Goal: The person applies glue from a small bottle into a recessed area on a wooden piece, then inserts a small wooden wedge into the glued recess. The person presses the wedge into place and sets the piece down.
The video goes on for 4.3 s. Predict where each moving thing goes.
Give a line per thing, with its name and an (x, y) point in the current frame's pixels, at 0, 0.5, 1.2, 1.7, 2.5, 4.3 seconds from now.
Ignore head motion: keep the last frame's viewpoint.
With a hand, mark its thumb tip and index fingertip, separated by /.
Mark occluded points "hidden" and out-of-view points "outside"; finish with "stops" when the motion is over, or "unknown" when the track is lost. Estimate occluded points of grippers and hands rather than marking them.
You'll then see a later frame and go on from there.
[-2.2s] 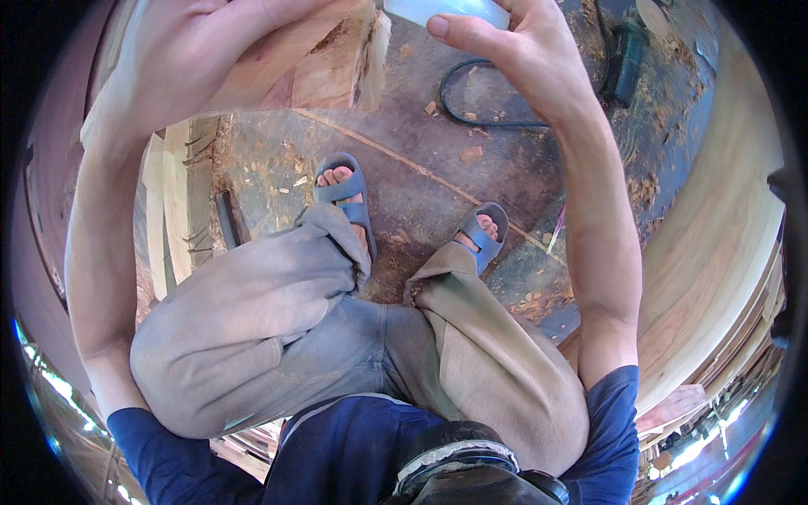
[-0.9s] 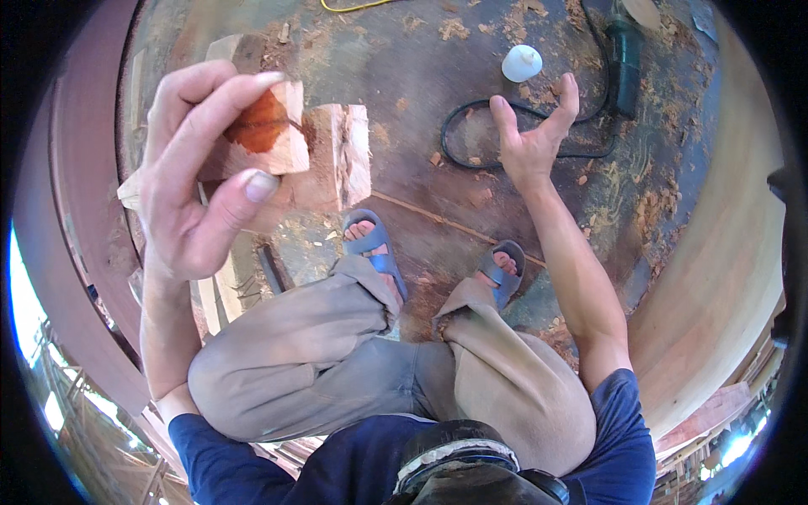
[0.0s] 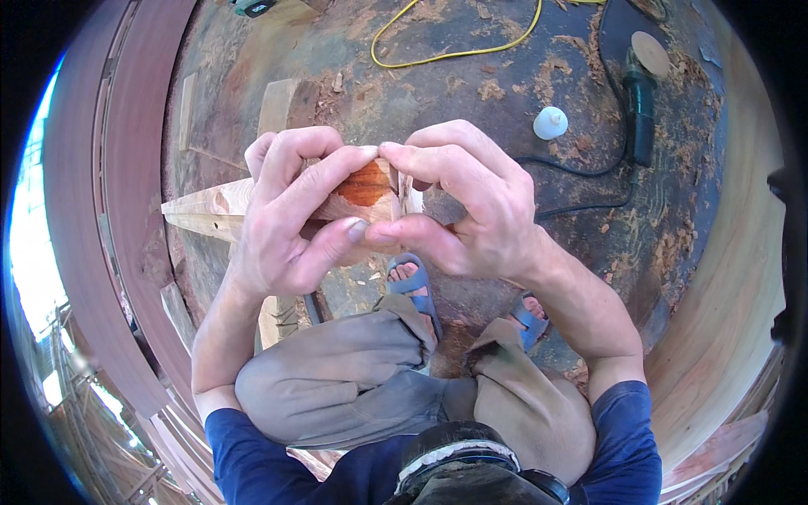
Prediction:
long curved notched wooden piece: (341, 202) (337, 202) (319, 206) (298, 215) (271, 211) (307, 212)
left hand: (356, 230)/(360, 151) (358, 231)/(364, 151) (356, 221)/(340, 137) (343, 238)/(302, 136) (324, 200)/(277, 146) (307, 207)/(271, 166)
right hand: (373, 238)/(385, 153) (371, 236)/(386, 152) (381, 238)/(382, 144) (393, 240)/(398, 133) (405, 203)/(402, 131) (379, 219)/(378, 143)

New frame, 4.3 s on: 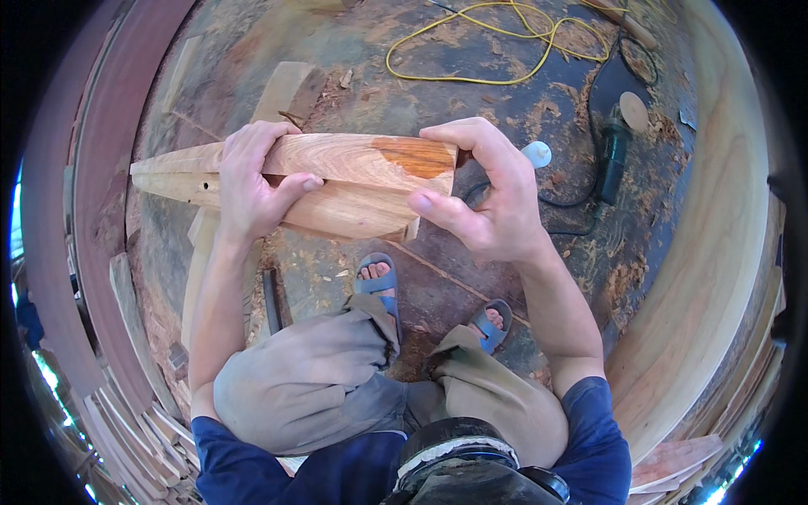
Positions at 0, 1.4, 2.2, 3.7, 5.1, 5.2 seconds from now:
long curved notched wooden piece: (328, 183) (292, 166) (277, 180) (278, 234) (256, 221) (256, 217)
left hand: (319, 182)/(290, 134) (447, 211)/(434, 143) (447, 204)/(437, 144) (334, 296)/(314, 282) (354, 239)/(341, 200) (355, 230)/(343, 199)
right hand: (409, 199)/(426, 132) (512, 160)/(539, 147) (525, 157)/(547, 148) (380, 230)/(378, 179) (409, 223)/(415, 149) (432, 205)/(439, 150)

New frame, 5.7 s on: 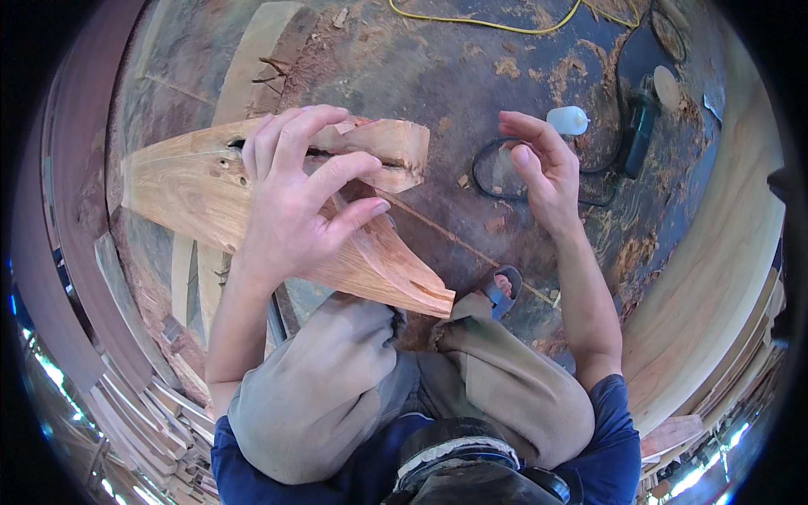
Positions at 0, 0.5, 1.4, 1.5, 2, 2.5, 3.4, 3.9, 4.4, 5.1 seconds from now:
long curved notched wooden piece: (240, 196) (234, 196) (231, 179) (229, 176) (229, 188) (235, 190) (242, 178) (267, 179) (303, 182) (284, 206)
left hand: (377, 205)/(360, 164) (379, 194)/(348, 156) (368, 206)/(346, 164) (369, 211)/(348, 169) (389, 214)/(366, 190) outside/(373, 492) (421, 465)/(413, 450) (408, 466)/(402, 453) (405, 468)/(396, 455) (405, 467)/(394, 454)
right hand: (508, 148)/(506, 118) (511, 152)/(505, 126) (492, 133)/(482, 119) (484, 130)/(476, 115) (482, 149)/(468, 151) (400, 307)/(438, 252) (396, 263)/(434, 227) (392, 210)/(437, 209) (415, 168)/(448, 187) (362, 182)/(385, 232)

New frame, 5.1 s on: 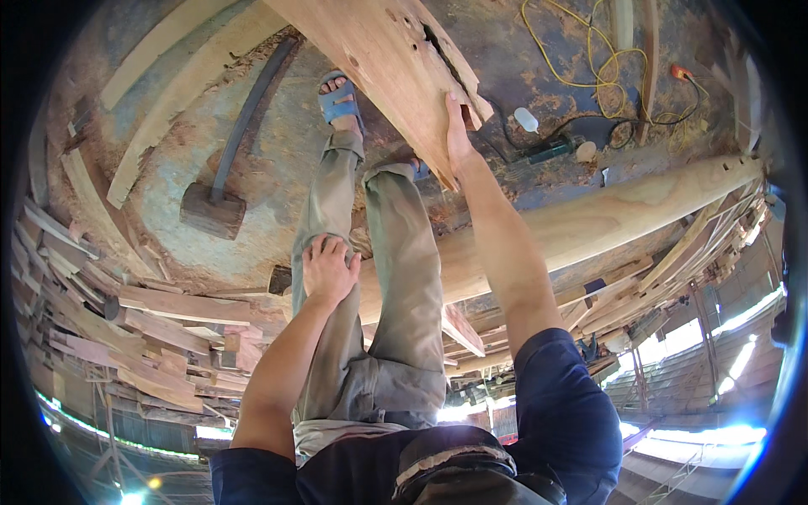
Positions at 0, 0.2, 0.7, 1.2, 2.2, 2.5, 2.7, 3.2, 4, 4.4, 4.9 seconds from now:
small white glue bottle: (525, 120) (525, 120) (525, 120) (525, 120) (525, 120) (525, 120) (526, 120) (527, 121) (507, 60) (474, 55) (468, 60)
long curved notched wooden piece: (385, 57) (407, 55) (408, 8) (412, 10) outside stops
left hand: (357, 257)/(343, 248) (357, 256)/(343, 246) (356, 256)/(343, 245) (357, 240)/(344, 232) (337, 219)/(327, 218) (340, 230)/(329, 225) (350, 238)/(340, 234) (372, 262)/(361, 258) (389, 248)/(372, 242) stops
right hand: (452, 91)/(418, 107) (466, 84)/(422, 111) (487, 64)/(464, 83) (503, 131)/(513, 128) (467, 31)/(478, 40) (447, 43)/(461, 39) (499, 80)/(505, 70) (513, 119)/(522, 124) (477, 83)/(502, 55) (461, 72)/(484, 67) (458, 75)/(478, 79)

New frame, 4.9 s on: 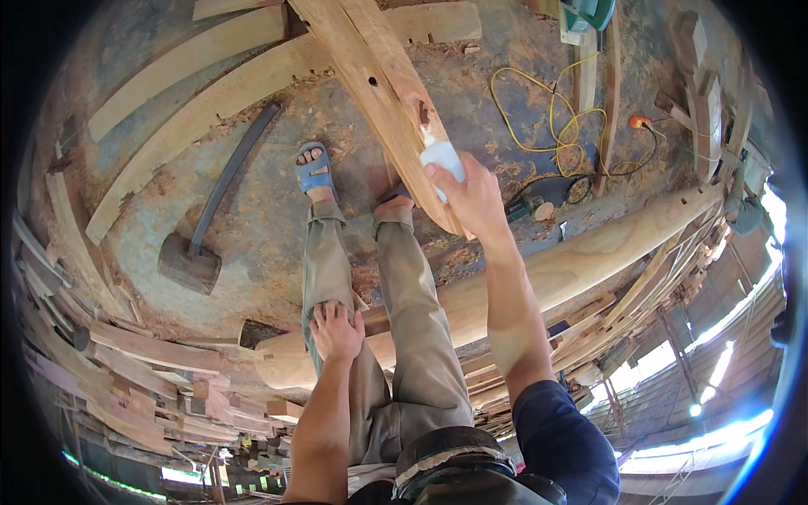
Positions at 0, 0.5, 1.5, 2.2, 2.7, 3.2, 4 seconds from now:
small white glue bottle: (441, 163) (443, 174) (443, 162) (440, 144) (444, 150) stops
right hand: (430, 170)/(447, 168) (431, 175)/(445, 167) (433, 167)/(452, 158) (430, 152)/(450, 143) (433, 156)/(451, 149) stops

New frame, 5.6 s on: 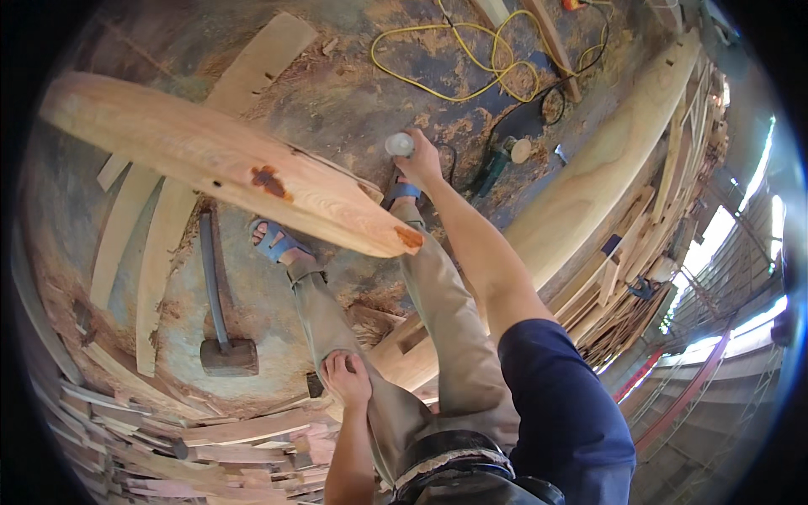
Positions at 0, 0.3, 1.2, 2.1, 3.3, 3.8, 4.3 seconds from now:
small white glue bottle: (399, 145) (387, 110) stops
yellow power cord: (480, 66) (480, 66) (489, 50) (468, 29) stops
left hand: (354, 358)/(347, 357) (363, 357)/(356, 358) (361, 352)/(352, 357) (364, 353)/(354, 357) (387, 342)/(377, 345) (376, 348)/(367, 347) (377, 344)/(369, 342)
right hand: (396, 157)/(405, 131) (377, 125)/(388, 101) (474, 61)/(480, 50) (458, 79)/(480, 56) (458, 113)/(456, 110) (448, 174)/(454, 164) (384, 200)/(397, 210)

